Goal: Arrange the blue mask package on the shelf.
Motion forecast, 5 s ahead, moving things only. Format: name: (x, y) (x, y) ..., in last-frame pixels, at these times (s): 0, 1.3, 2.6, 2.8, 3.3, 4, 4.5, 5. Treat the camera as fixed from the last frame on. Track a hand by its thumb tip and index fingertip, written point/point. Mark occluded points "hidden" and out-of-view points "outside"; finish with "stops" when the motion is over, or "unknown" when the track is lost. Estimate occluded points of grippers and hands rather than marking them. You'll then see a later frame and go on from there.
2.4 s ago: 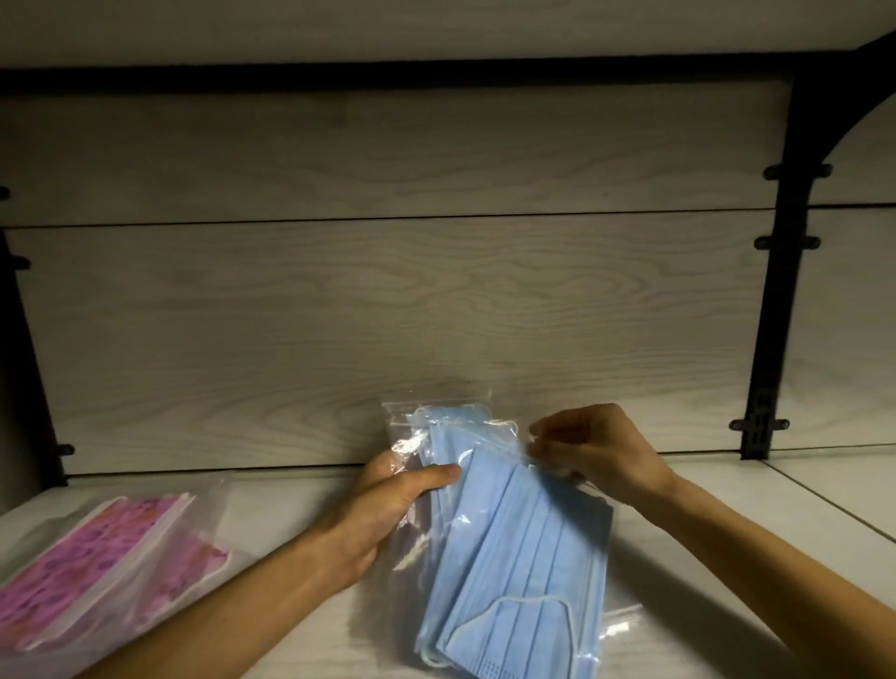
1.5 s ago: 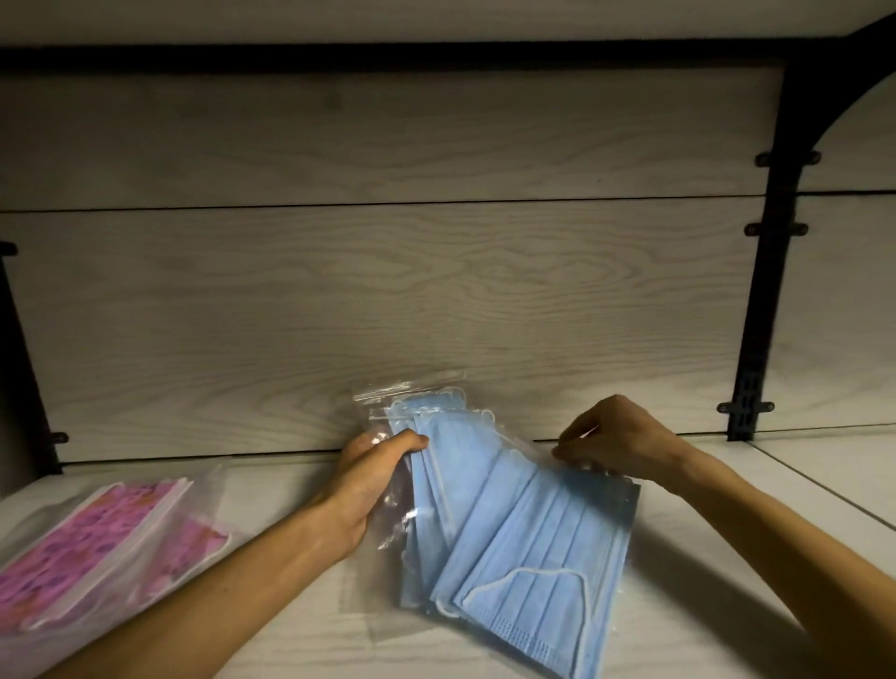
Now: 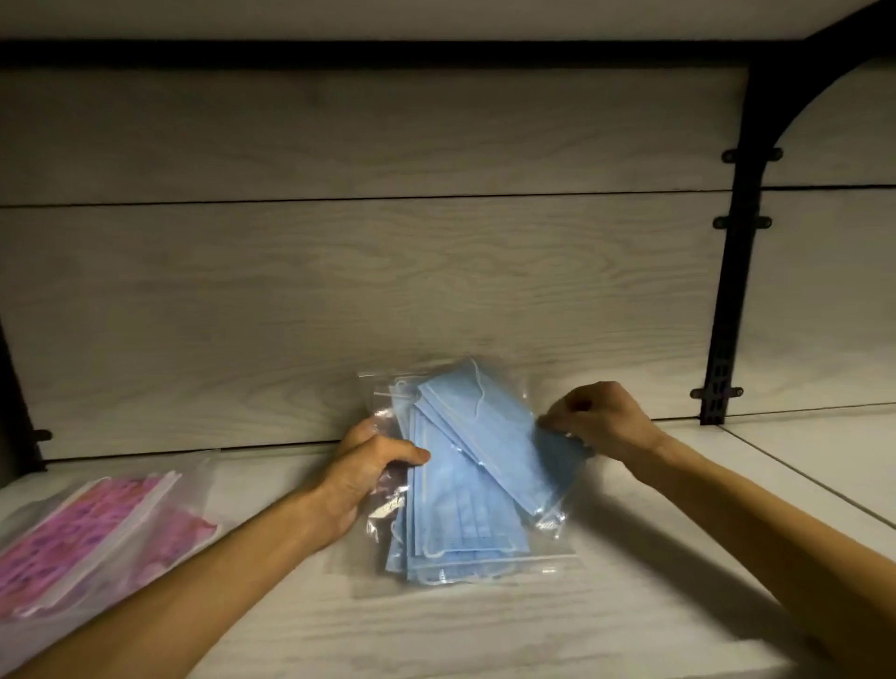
stack of blue mask packages: (473, 476) (482, 445) (498, 443) (501, 457) (504, 475) (504, 467) (482, 473) (495, 461)
left hand: (432, 457)/(418, 439) (433, 433)/(411, 410) (410, 416)/(442, 425) (434, 444)/(436, 436) (446, 439)/(441, 432) (432, 463)/(449, 444) (443, 460)/(442, 430) (422, 450)/(421, 439)
right hand: (541, 423)/(550, 427) (578, 417)/(564, 412) (604, 408)/(601, 398) (601, 439)/(593, 450) (594, 396)/(578, 391) (607, 408)/(600, 411) (541, 468)/(565, 481) (567, 426)/(569, 445)

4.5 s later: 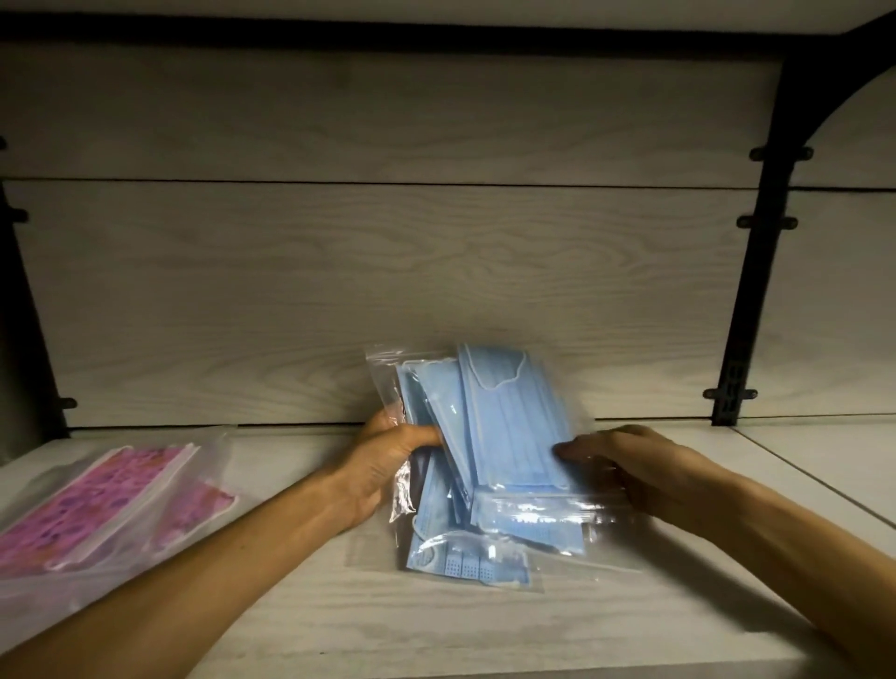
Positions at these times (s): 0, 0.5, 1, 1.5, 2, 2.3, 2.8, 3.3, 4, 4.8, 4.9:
stack of blue mask packages: (493, 459) (506, 449) (517, 429) (517, 450) (535, 426) (560, 440) (541, 468) (520, 470) (491, 396) (506, 433) (507, 431)
left hand: (454, 445)/(454, 416) (435, 434)/(434, 424) (447, 432)/(442, 412) (466, 449)/(479, 443) (440, 479)/(477, 449) (431, 482)/(471, 453) (408, 388)/(432, 438) (417, 396)/(439, 431) (454, 385)/(433, 346) (464, 452)/(436, 410) (468, 451)/(441, 408)
right hand: (552, 457)/(575, 471) (580, 417)/(580, 436) (608, 388)/(636, 416) (584, 413)/(587, 426) (604, 390)/(599, 391) (623, 398)/(608, 387) (593, 425)/(566, 410) (565, 438)/(557, 431) (557, 401)/(556, 369) (577, 420)/(565, 390) (575, 422)/(562, 390)

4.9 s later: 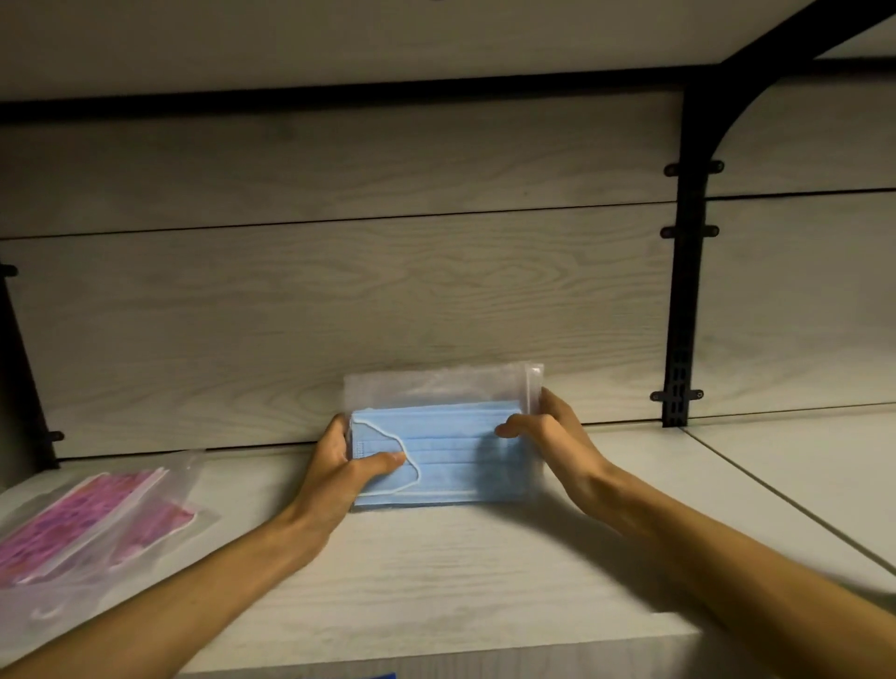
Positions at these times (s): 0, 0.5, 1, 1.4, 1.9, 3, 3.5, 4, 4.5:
stack of blue mask packages: (442, 441) (451, 446) (461, 446) (463, 405) (479, 414) (474, 384) (410, 400) (449, 488) (432, 517)
left hand: (402, 461)/(385, 423) (408, 459)/(391, 420) (422, 471)/(401, 422) (417, 390)/(395, 328) (463, 450)/(460, 431) (447, 436)/(431, 404) (426, 446)/(428, 426) (390, 490)/(346, 429) (395, 508)/(359, 467)
right hand: (502, 429)/(498, 400) (520, 409)/(523, 379) (529, 402)/(538, 354) (514, 416)/(506, 394) (516, 467)/(524, 422) (517, 488)/(519, 449) (498, 472)/(517, 445) (556, 485)/(538, 466) (529, 526)/(532, 475)

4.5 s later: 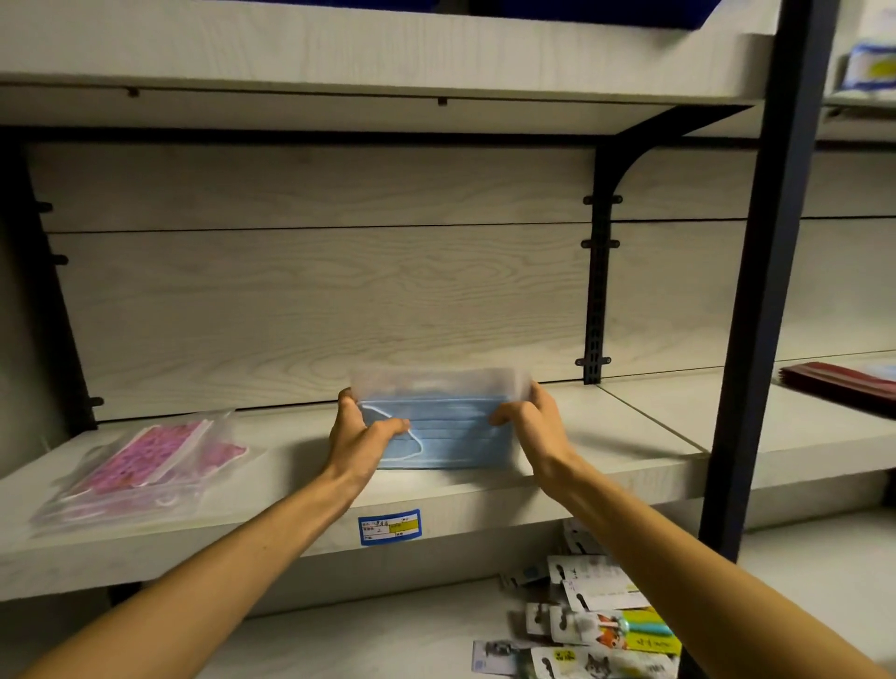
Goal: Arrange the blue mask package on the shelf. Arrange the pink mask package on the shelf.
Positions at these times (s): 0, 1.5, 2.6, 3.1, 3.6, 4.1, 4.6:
stack of blue mask packages: (437, 423) (895, 383) (741, 403) (721, 406) (723, 399) stops
left hand: (410, 423)/(381, 402) outside (784, 413)/(770, 412) (775, 404)/(745, 397) (852, 425)/(790, 391) (748, 552)/(690, 507) (397, 569)/(340, 539)
right hand: (496, 422)/(495, 401) outside (836, 392)/(837, 398) (828, 402)/(816, 401) (832, 404)/(798, 393) (787, 528)/(744, 489) (473, 535)/(456, 468)

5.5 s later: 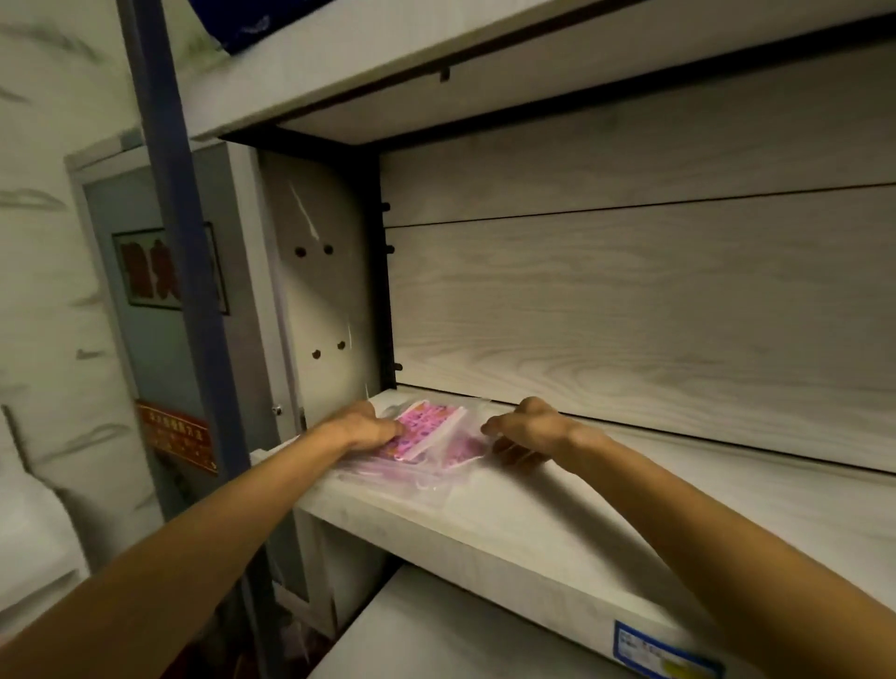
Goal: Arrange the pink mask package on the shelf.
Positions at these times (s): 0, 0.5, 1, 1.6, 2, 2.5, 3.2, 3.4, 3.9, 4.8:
stack of pink mask packages: (424, 435) (457, 434) (580, 432) (613, 447) (636, 445) (638, 431) (639, 439) (658, 432) (640, 409) (611, 437)
left hand: (406, 424)/(379, 428) (414, 413)/(413, 412) (529, 412)/(533, 393) (559, 413)/(565, 397) (543, 401)/(553, 384) (566, 408)/(567, 379) (570, 414)/(572, 391) (565, 397)/(575, 390) (566, 410)/(571, 396) (543, 430)/(555, 409)
right hand: (483, 429)/(500, 437) (493, 448)/(501, 452) (606, 413)/(618, 413) (638, 401)/(650, 417) (684, 392)/(672, 404) (686, 386)/(675, 387) (673, 396)/(664, 397) (711, 402)/(711, 395) (695, 409)/(686, 406) (654, 428)/(660, 444)

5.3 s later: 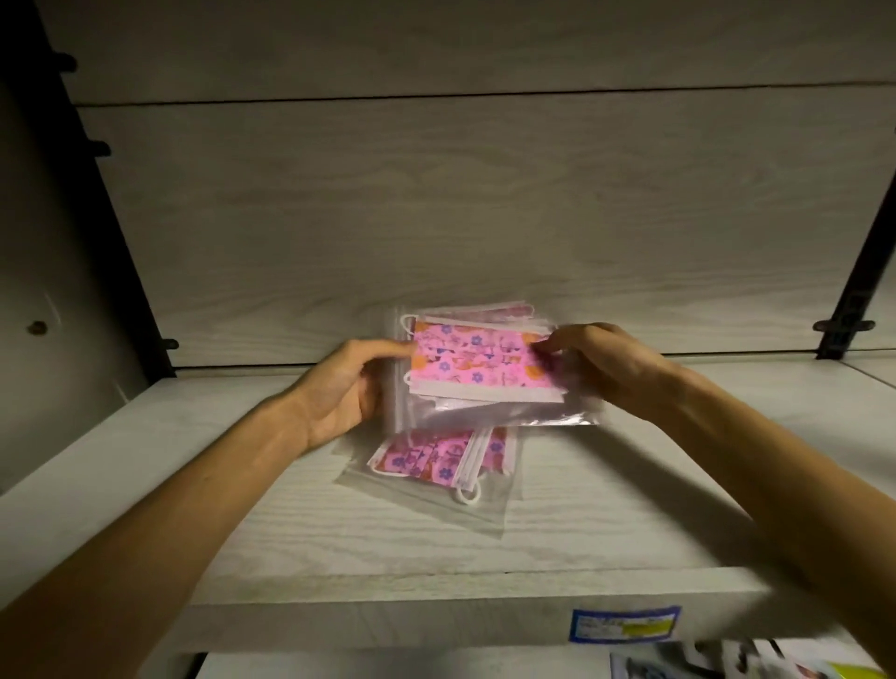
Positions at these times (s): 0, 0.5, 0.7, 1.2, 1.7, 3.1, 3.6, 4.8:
stack of pink mask packages: (482, 364) (523, 444) (513, 446) (530, 451) (541, 454) (549, 376) (546, 369) (408, 375)
single pink mask package: (437, 459) (421, 426) (418, 425) (433, 422) (434, 436) (449, 439) (480, 459) (490, 477)
left hand: (418, 354)/(433, 352) (423, 354)/(426, 380) (424, 342)/(430, 370) (401, 359)/(408, 370) (427, 405)/(427, 383) (407, 402)/(393, 371) (419, 388)/(410, 359) (348, 367)/(365, 344)
right hand: (538, 352)/(533, 361) (538, 377)/(541, 389) (513, 388)/(530, 392) (529, 404)/(550, 391) (539, 415)/(554, 412) (585, 344)/(580, 350) (589, 340)/(585, 346) (464, 394)/(475, 414)

